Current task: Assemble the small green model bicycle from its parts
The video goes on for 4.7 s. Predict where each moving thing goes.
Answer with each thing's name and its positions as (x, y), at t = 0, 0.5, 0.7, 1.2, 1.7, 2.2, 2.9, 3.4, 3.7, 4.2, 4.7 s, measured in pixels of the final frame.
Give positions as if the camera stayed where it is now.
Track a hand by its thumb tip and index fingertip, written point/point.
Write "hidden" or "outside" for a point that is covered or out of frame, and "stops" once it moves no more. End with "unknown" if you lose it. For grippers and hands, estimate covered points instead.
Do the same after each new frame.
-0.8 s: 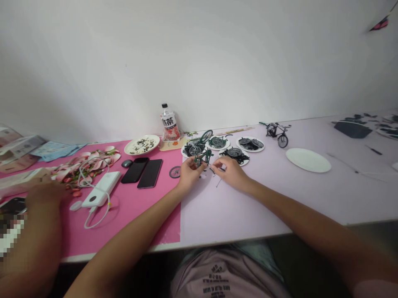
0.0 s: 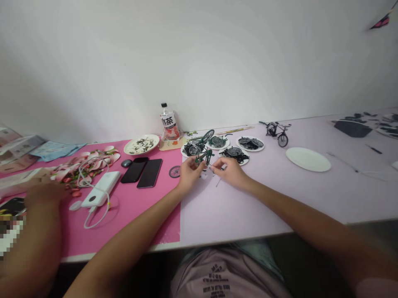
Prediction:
right hand: (211, 167)/(214, 169) (212, 166)/(215, 169) (212, 166)/(216, 170) (212, 164)/(215, 173) (211, 164)/(216, 174) (213, 165)/(218, 174) (212, 167)/(218, 174) (211, 167)/(220, 176) stops

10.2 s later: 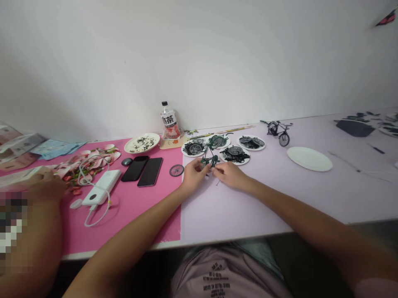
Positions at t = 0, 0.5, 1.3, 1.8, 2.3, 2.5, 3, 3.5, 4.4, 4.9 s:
left hand: (211, 165)/(207, 167) (210, 163)/(206, 164) (210, 163)/(205, 164) (210, 162)/(205, 163) (211, 162)/(206, 163) (210, 162)/(205, 163) (209, 162)/(205, 162) (207, 162)/(205, 161) stops
right hand: (213, 170)/(221, 177) (214, 168)/(213, 176) (215, 169)/(217, 168) (214, 166)/(218, 171) (214, 168)/(216, 171) (214, 167)/(217, 172) (213, 166)/(219, 172) (212, 166)/(219, 172) (213, 165)/(217, 174) (216, 165)/(215, 160)

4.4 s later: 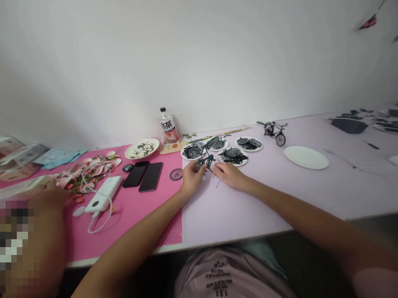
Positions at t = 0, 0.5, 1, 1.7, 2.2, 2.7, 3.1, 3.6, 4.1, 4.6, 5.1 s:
right hand: (213, 168)/(217, 176) (216, 168)/(214, 162) unknown

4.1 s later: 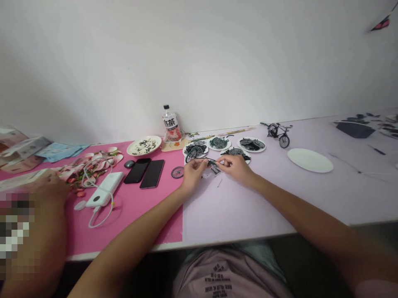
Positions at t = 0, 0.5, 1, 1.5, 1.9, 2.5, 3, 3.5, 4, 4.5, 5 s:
left hand: (209, 159)/(206, 162) (212, 163)/(207, 162) stops

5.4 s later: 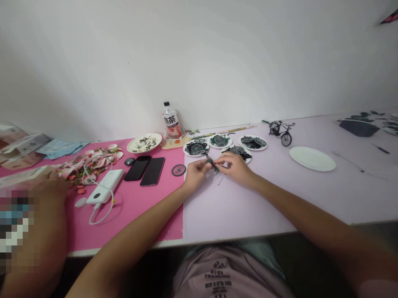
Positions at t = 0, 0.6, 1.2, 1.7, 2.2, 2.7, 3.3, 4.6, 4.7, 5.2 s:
left hand: (215, 163)/(214, 162) (209, 160)/(213, 162) (215, 164)/(212, 159) (216, 164)/(211, 158) (216, 165)/(212, 157) (212, 162)/(209, 157) (214, 162)/(210, 158) (211, 158)/(210, 162) (211, 157)/(210, 162) (209, 154)/(208, 159)

